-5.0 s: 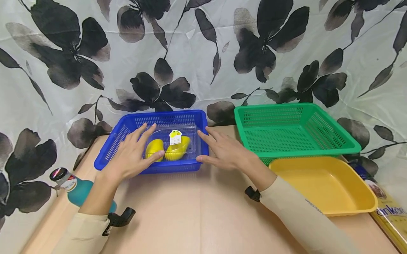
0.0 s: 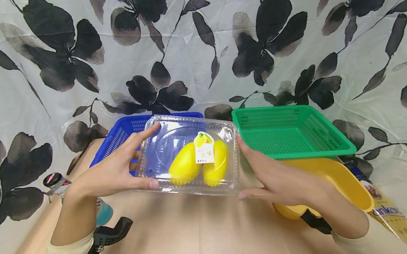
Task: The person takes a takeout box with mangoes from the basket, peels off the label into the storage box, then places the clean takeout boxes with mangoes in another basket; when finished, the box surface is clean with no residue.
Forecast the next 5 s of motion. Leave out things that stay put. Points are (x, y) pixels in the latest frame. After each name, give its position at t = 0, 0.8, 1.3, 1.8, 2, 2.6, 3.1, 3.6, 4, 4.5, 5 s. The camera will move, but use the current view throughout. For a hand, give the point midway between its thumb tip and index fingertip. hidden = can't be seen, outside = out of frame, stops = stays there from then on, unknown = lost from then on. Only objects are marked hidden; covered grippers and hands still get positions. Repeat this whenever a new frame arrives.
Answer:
clear plastic takeout box with two mangoes: (189, 155) (220, 184) (226, 203) (224, 207) (224, 207) (222, 205) stops
white and yellow sticker label: (204, 148) (231, 175) (235, 190) (232, 195) (230, 195) (229, 193) (227, 192) (227, 192) (227, 192) (225, 191) (225, 189)
left hand: (157, 154) (179, 184) (183, 200) (186, 206) (187, 206) (188, 204) (188, 203) (196, 205) (196, 205) (192, 202) (192, 201)
right hand: (238, 165) (267, 185) (268, 200) (263, 202) (262, 201) (258, 201) (248, 191) (226, 198) (228, 199) (233, 202) (228, 198)

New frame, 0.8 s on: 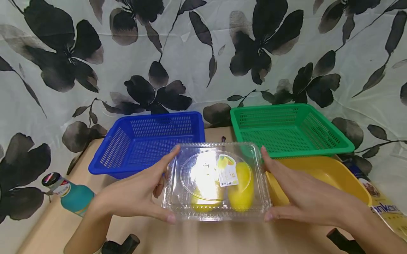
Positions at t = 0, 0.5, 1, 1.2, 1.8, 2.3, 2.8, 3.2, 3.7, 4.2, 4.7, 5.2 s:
clear plastic takeout box with two mangoes: (216, 181) (221, 199) (220, 204) (220, 204) (219, 202) stops
white and yellow sticker label: (227, 171) (231, 187) (228, 192) (227, 192) (226, 190) (224, 189) (224, 189) (224, 189) (222, 189) (222, 186) (221, 185) (221, 180)
left hand: (175, 181) (179, 197) (182, 203) (184, 203) (184, 201) (184, 199) (192, 202) (193, 202) (189, 199) stops
right hand: (263, 181) (264, 196) (259, 199) (258, 198) (254, 198) (244, 188) (223, 195) (225, 197) (230, 200) (225, 195) (226, 191) (228, 185)

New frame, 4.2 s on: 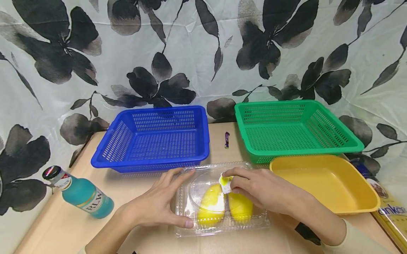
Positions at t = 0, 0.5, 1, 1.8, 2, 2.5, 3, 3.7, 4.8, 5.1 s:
white and yellow sticker label: (226, 184) (226, 183) (226, 178) (251, 169) (260, 171) (285, 167) (298, 170) (311, 178) (307, 184) (308, 183)
right hand: (230, 194) (231, 190) (233, 183) (254, 167) (264, 168) (292, 167) (303, 169) (315, 177) (310, 188) (303, 181)

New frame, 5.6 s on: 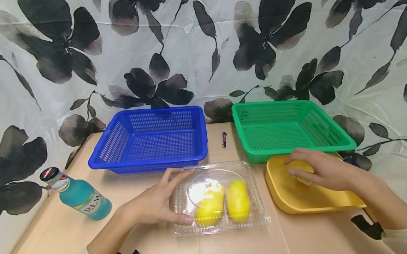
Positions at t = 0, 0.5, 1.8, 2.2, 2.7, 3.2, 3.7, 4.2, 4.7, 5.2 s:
clear plastic takeout box with two mangoes: (220, 198) (220, 198) (221, 199) (222, 202) (232, 198) (248, 172) (261, 138) (276, 123) (282, 119) (282, 124)
left hand: (192, 194) (191, 194) (189, 204) (190, 208) (196, 203) (212, 181) (231, 152) (248, 133) (259, 125) (261, 128)
right hand: (286, 171) (268, 178) (248, 198) (250, 199) (266, 197) (282, 175) (297, 147) (311, 130) (313, 124) (309, 125)

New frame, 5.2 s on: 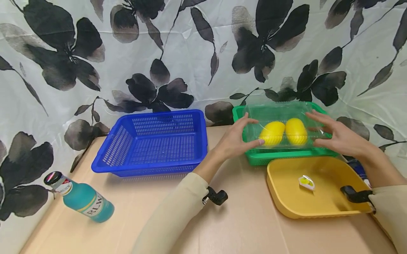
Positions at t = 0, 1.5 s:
clear plastic takeout box with two mangoes: (282, 127) (278, 136)
right hand: (309, 128) (301, 135)

